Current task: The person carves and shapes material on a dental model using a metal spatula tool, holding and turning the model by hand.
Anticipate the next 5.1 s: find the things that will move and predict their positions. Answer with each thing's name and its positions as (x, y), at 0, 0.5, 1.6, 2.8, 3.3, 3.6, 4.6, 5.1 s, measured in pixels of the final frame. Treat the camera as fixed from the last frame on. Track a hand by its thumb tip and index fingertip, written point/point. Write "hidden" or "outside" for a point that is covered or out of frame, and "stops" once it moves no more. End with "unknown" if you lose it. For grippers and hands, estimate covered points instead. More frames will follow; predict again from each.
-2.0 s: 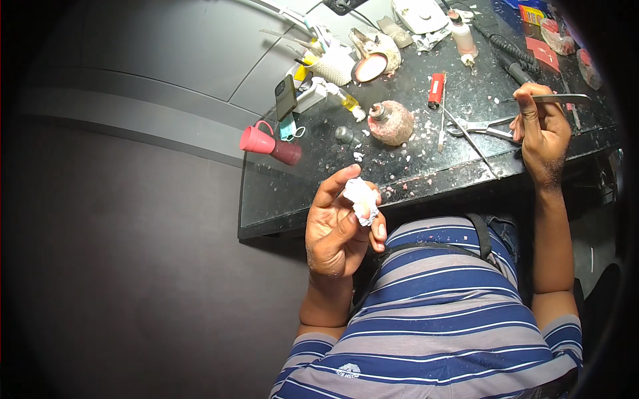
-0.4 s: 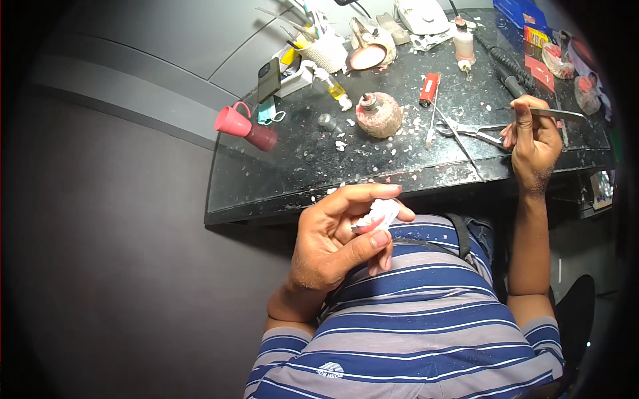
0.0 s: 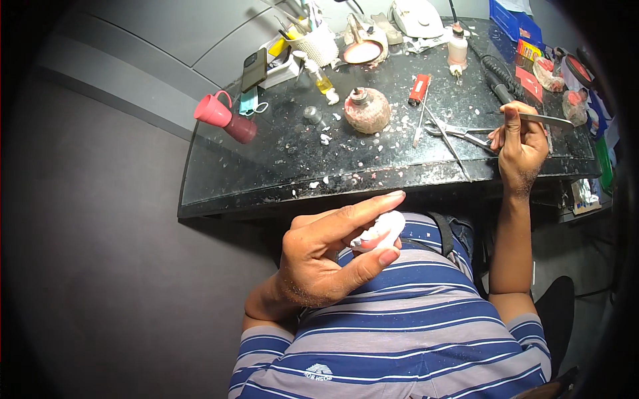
white and pink dental model: (380, 231) (381, 235) (373, 220) (365, 218) (368, 227) stops
flat metal spatula: (537, 119) (537, 118) (506, 178) (481, 232) (460, 247) (457, 247) (455, 252) (455, 268)
left hand: (392, 251)/(393, 191) (394, 259)/(388, 196) (387, 248)/(384, 186) (344, 185)/(367, 235) (353, 182)/(365, 240) (360, 185)/(365, 242) (353, 183)/(363, 242) (346, 181)/(371, 238)
right hand: (506, 105)/(502, 102) (506, 105)/(502, 102) (472, 146)/(476, 132) (430, 213)/(430, 196) (411, 244)/(411, 227) (407, 243)/(407, 228) (405, 241)/(405, 228) (413, 240)/(407, 235)

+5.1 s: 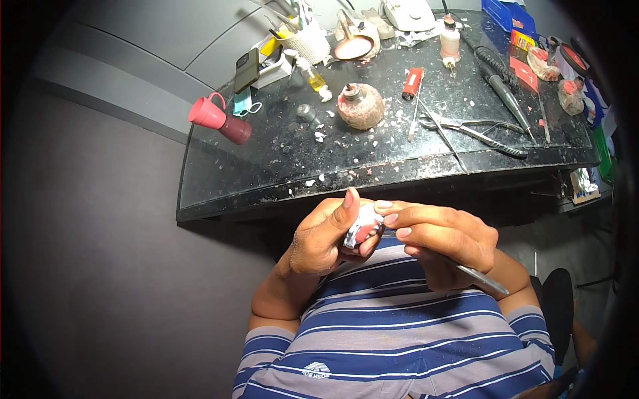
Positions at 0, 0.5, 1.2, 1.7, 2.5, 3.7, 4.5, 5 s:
white and pink dental model: (364, 226) (366, 228) (363, 231) (360, 232) (369, 205) (366, 204) (363, 234) (361, 236)
flat metal spatula: (454, 263) (462, 259) (456, 249) (451, 242) (453, 240) (446, 242) (464, 234) (450, 242)
left hand: (340, 179)/(368, 235) (340, 179)/(368, 236) (344, 182)/(361, 242) (352, 183)/(357, 243) (362, 202)/(384, 198) (362, 202)/(377, 197) (368, 191)/(361, 243) (368, 194)/(364, 244)

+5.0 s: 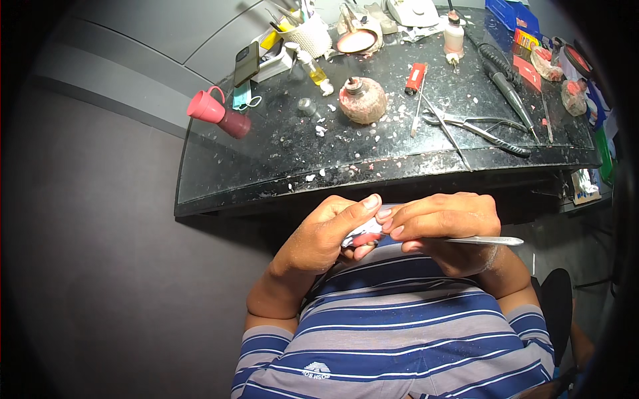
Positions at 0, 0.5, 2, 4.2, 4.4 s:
white and pink dental model: (363, 232) (364, 234) (363, 230) (329, 163) (339, 162)
flat metal spatula: (454, 239) (455, 238) (456, 255) hidden (512, 121)
left hand: (371, 189)/(366, 241) (372, 189)/(367, 241) (363, 180)/(362, 234) (304, 171)/(326, 133) (339, 178)/(322, 134)

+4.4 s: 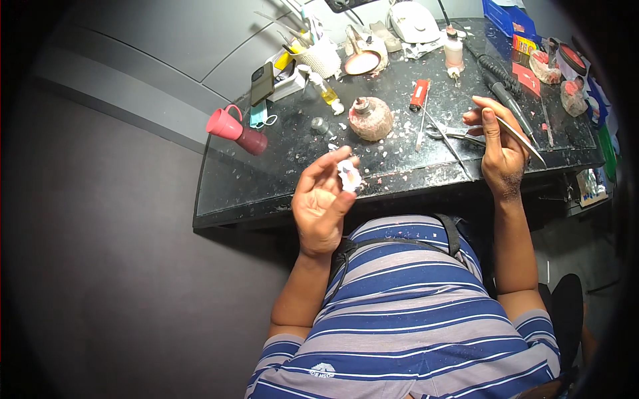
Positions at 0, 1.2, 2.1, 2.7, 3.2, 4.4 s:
white and pink dental model: (348, 177) (368, 194) (374, 198) (377, 199) (373, 205) (371, 202)
flat metal spatula: (509, 129) (442, 208) (441, 210) (446, 194) (444, 210) (442, 190)
left hand: (348, 191)/(333, 151) (379, 209)/(353, 175) (381, 212)/(362, 182) (386, 219)/(367, 174) (376, 227)/(363, 175) (372, 223)/(359, 173)
right hand: (487, 107)/(475, 97) (403, 207)/(400, 195) (398, 207)/(396, 196) (407, 197)/(403, 189) (400, 216)/(397, 207) (415, 203)/(409, 199)

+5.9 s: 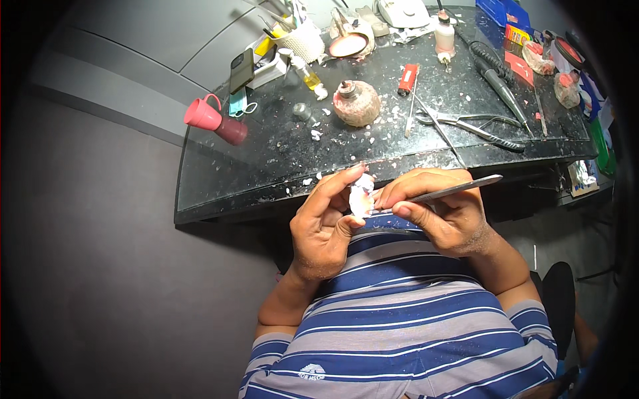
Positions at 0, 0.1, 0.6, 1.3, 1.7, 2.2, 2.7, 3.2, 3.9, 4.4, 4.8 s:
white and pink dental model: (361, 197) (362, 196) (358, 193) (350, 187) (348, 183) (351, 193) (360, 205) (359, 203) stops
flat metal spatula: (437, 194) (438, 193) (433, 203) (447, 159) (469, 95) (459, 93) stops
thin pointed metal carver: (439, 131) (439, 131) (439, 131) (439, 131) (439, 131) (434, 120) (399, 230) (397, 228) (391, 219) (391, 226) (392, 218)
left hand: (365, 215)/(356, 166) (364, 214)/(357, 165) (357, 209)/(358, 161) (352, 201)/(344, 157) (342, 193)/(345, 151) (363, 210)/(341, 159) (376, 226)/(357, 175) (375, 221)/(353, 174) (375, 217)/(352, 175) stops
right hand: (395, 206)/(389, 200) (397, 205)/(389, 198) (390, 207)/(383, 197) (418, 163)/(411, 162) (470, 101)/(487, 102) (463, 136)/(465, 127) (391, 217)/(387, 203) (385, 215)/(384, 206) (387, 209)/(385, 200) stops

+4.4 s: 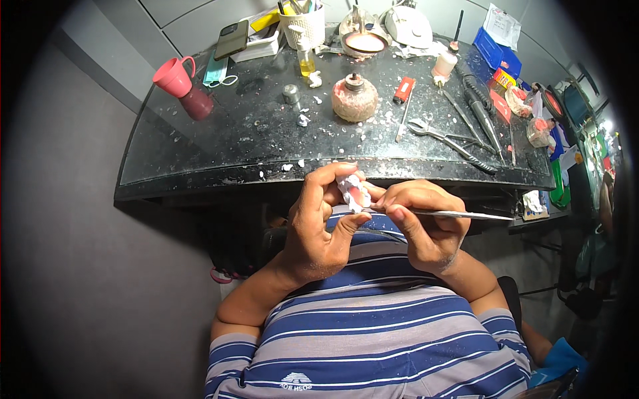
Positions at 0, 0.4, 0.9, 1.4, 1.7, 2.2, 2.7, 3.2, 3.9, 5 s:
thin pointed metal carver: (442, 213) (440, 207) (438, 204) (437, 204) (473, 164) (452, 204) (449, 210) (447, 207) (445, 202) (441, 205)
left hand: (369, 210)/(354, 164) (367, 208)/(355, 164) (365, 207)/(352, 165) (363, 205)/(349, 164) (363, 208)/(344, 146) (366, 219)/(355, 162) (366, 217)/(355, 164) stops
right hand: (391, 204)/(392, 199) (387, 205)/(388, 199) (386, 201)/(387, 194) (388, 199)/(385, 198) (444, 167)/(438, 167) (389, 204)/(392, 189) (383, 206)/(382, 194) (380, 209)/(381, 198) (385, 202)/(385, 194) (382, 206)/(381, 198)

